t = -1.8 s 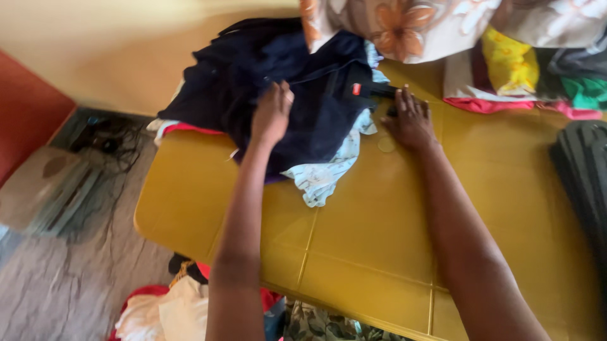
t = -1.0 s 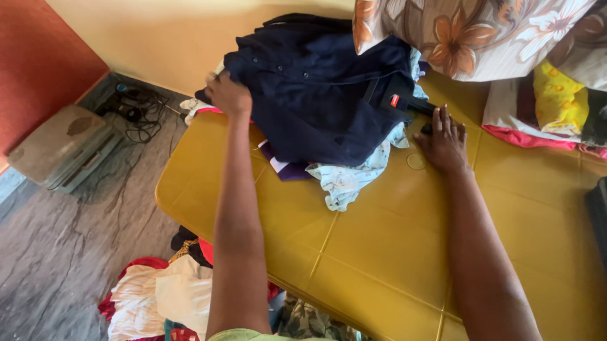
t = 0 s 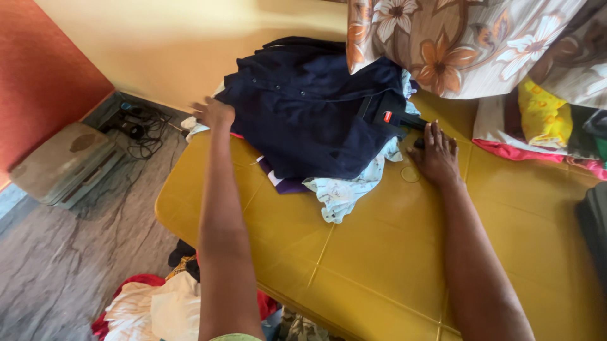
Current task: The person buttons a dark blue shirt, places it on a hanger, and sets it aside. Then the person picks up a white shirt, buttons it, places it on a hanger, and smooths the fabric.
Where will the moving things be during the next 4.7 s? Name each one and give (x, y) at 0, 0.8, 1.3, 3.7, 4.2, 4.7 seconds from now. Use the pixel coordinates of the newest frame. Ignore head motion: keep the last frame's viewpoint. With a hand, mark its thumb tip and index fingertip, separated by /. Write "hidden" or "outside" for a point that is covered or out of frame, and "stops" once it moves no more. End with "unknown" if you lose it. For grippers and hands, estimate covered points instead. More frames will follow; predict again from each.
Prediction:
dark blue shirt: (308, 109) (311, 109) (297, 115) stops
left hand: (221, 101)/(199, 88) (298, 117)/(279, 101) (298, 116)/(278, 100) (254, 165)/(245, 150) (249, 163)/(243, 155) (252, 171)/(242, 161)
right hand: (408, 150)/(430, 124) (411, 149)/(432, 122) (409, 142)/(443, 112) unknown

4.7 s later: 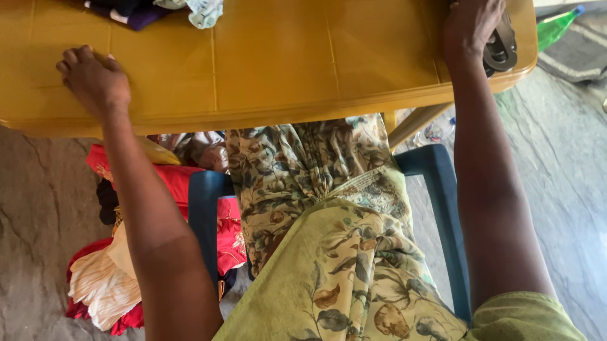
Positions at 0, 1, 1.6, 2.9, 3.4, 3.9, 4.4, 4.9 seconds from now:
black plastic hanger: hidden (311, 89) (332, 87) hidden hidden hidden (379, 117) (379, 117)
white shirt: (123, 248) (123, 248) (123, 248) (123, 248) (123, 254) (102, 269) (74, 308) (86, 325)
left hand: (109, 60)/(89, 54) (110, 66)/(87, 60) (120, 60)/(106, 54) (202, 243)/(192, 240) (179, 222)/(179, 222) (87, 237)/(98, 235) (27, 325)/outside (268, 241)/(234, 197)
right hand: (462, 6)/outside (350, 84)/(347, 84) (361, 86)/(364, 81) unknown

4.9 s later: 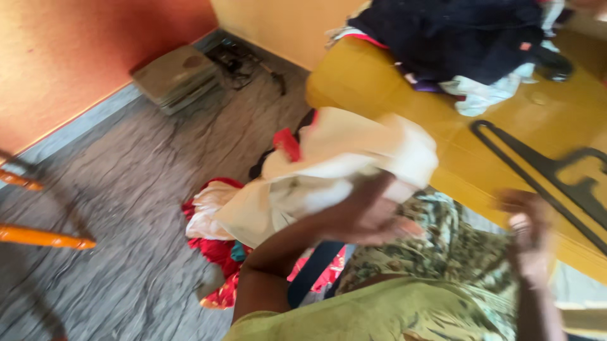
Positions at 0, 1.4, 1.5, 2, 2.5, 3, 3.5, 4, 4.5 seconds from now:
white shirt: (327, 170) (419, 269) (426, 272) (496, 274) (554, 253) (581, 290) (556, 310) (518, 280) (489, 253)
left hand: (398, 230)/(400, 188) (441, 232)/(457, 217) (443, 237)/(461, 222) (372, 174)/(388, 163) (335, 100)/(348, 82) (363, 155)/(360, 127) (500, 222)/(515, 198) (486, 177)/(497, 164) (455, 147)/(466, 131)
right hand: (470, 224)/(479, 213) (452, 264)/(492, 217) (460, 250)/(471, 212) outside outside outside (605, 245)/(598, 216) outside (591, 260)/(598, 244)

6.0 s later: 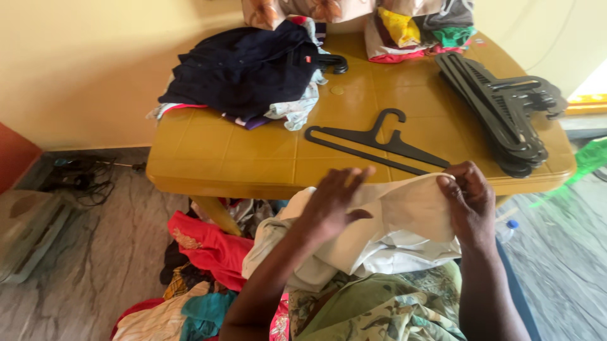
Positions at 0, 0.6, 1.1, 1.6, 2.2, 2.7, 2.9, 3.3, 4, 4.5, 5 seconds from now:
white shirt: (375, 227) (389, 225) (400, 229) (413, 232) (416, 249) (415, 242) (406, 227) (389, 216) (376, 216) (374, 219) (375, 222)
left hand: (366, 215)/(365, 171) (344, 181)/(348, 173) (336, 177)/(341, 175) (372, 201)/(379, 178) (375, 215)/(377, 213) (353, 197)/(357, 193) (330, 174)/(329, 174) (298, 149)/(295, 149) (259, 146)/(257, 144) (252, 156)/(251, 152) (269, 169)/(267, 159)
right hand: (443, 178)/(444, 181) (503, 178)/(503, 186) (600, 181)/(581, 198) outside/(588, 207) outside outside/(597, 232) outside/(583, 219) (590, 203)/(574, 200) (527, 175)/(532, 194) (522, 175)/(529, 194) (528, 175)/(531, 188)

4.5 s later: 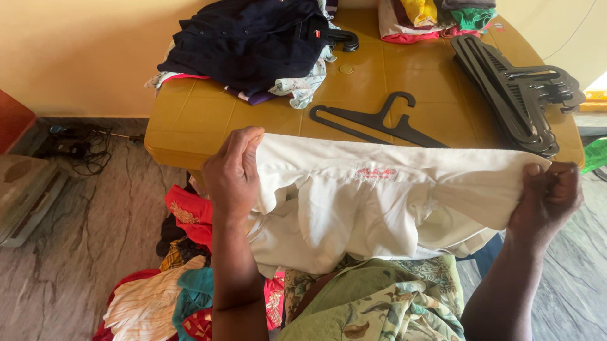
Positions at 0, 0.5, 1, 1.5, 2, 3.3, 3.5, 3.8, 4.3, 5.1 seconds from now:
white shirt: (379, 207) (380, 210) (384, 230) (399, 222) (369, 222) (361, 225) (356, 225) (349, 229) (355, 228) (361, 230)
left hand: (258, 136)/(257, 131) (274, 150)/(272, 140) (414, 238)/(426, 197) (380, 198)/(376, 200) (359, 172)/(359, 173) (368, 198)/(372, 177) (368, 195)/(372, 170) (369, 196)/(372, 172) (368, 194)/(372, 174) (376, 224)/(390, 203)
right hand: (532, 168)/(537, 188) (539, 168)/(540, 181) (529, 198)/(526, 200) (536, 164)/(539, 167) (364, 215)/(372, 193) (384, 200)/(391, 187) (379, 203)/(383, 187) (381, 202)/(386, 194) (381, 207)/(385, 197) (375, 228)/(375, 188)

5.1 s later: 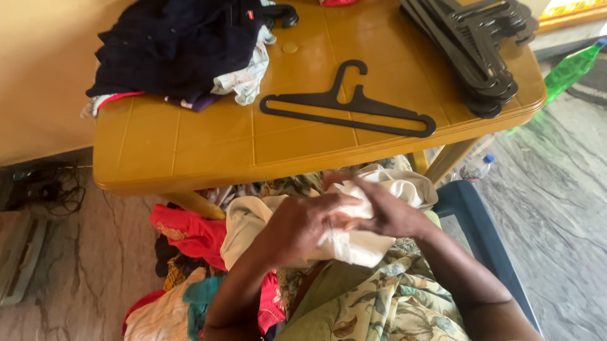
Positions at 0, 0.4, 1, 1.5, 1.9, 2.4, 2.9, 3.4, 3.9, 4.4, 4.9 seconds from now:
black plastic hanger: (346, 107) (346, 107) hidden hidden hidden (343, 67) (349, 108) (347, 111) (343, 99) (351, 106) (349, 98)
white shirt: (332, 227) (345, 213) (282, 165) (254, 148) (296, 147) (293, 157) (283, 147) (280, 150) (280, 160) (289, 168) (309, 161)
left hand: (345, 218)/(354, 195) (306, 226)/(305, 199) (9, 166)/outside outside (75, 34)/(58, 24) (321, 115)/(325, 96) (315, 113)/(315, 99) (308, 115)/(313, 99) (306, 109)/(308, 98) (304, 112)/(306, 100) (300, 106)/(292, 87)
right hand: (347, 221)/(339, 181) (406, 163)/(408, 146) (427, 75)/(409, 56) outside outside (343, 90)/(333, 89) (359, 86)/(343, 76) (358, 89)/(353, 81) (379, 132)/(380, 108) (385, 144)/(390, 107) (391, 135)/(403, 108)

